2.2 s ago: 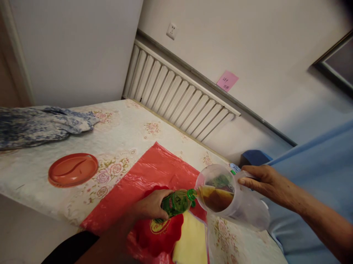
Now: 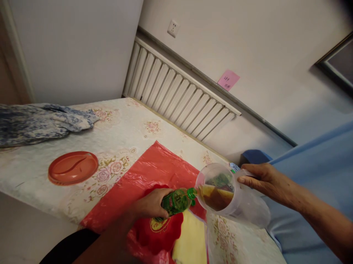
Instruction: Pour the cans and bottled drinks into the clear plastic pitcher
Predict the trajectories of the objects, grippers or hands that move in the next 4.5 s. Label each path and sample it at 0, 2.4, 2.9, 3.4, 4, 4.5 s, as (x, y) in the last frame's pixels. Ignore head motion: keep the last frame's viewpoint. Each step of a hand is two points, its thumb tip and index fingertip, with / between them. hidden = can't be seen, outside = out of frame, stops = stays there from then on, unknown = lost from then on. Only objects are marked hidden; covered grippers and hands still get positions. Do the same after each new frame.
clear plastic pitcher: (233, 196) hidden hidden (194, 164) stops
green bottle cap: (193, 203) (193, 203) (193, 203) (193, 203) (193, 200) (201, 187)

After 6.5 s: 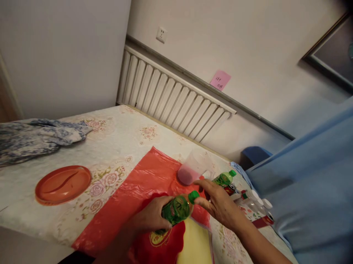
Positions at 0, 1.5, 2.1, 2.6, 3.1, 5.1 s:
green plastic tea bottle: (176, 210) (178, 209) (177, 207) (180, 210) (208, 224) hidden
green bottle cap: (194, 197) (194, 196) (192, 192) (198, 199) (232, 208) hidden
left hand: (169, 229)/(179, 210) (170, 225)/(178, 209) (170, 223)/(180, 202) (177, 228)/(183, 201) (204, 243)/(215, 217) unknown
right hand: (193, 200)/(192, 188) (193, 198)/(190, 194) (189, 205)/(192, 186) (180, 227)/(184, 207) (211, 241)/(213, 220) unknown

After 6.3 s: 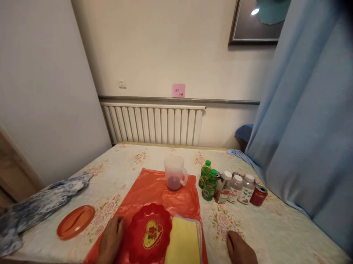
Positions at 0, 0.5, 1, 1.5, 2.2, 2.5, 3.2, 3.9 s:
clear plastic pitcher: (175, 173) (175, 173) (174, 173) (173, 163) (166, 182) stops
left hand: (123, 220)/(124, 219) (118, 222)/(121, 225) (118, 223)/(120, 225) (118, 224)/(120, 225) (117, 224)/(120, 224) (118, 224)/(120, 224) (115, 222)/(118, 225) (181, 249)/(181, 256)
right hand: (229, 236)/(226, 239) (199, 189)/(197, 189) (180, 175)/(182, 175) (181, 164)/(181, 169) (174, 183)/(175, 189) (172, 187)/(173, 193) (196, 230)/(194, 235) (213, 250)/(211, 257)

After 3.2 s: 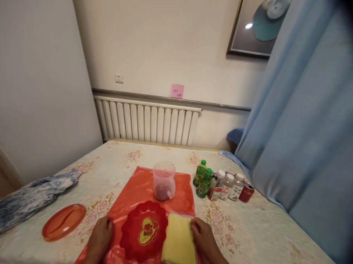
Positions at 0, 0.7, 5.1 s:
left hand: (110, 220)/(112, 223) (179, 243)/(178, 250) (183, 254)/(181, 255)
right hand: (193, 225)/(191, 230) (208, 243)/(206, 250) (209, 247)/(205, 251)

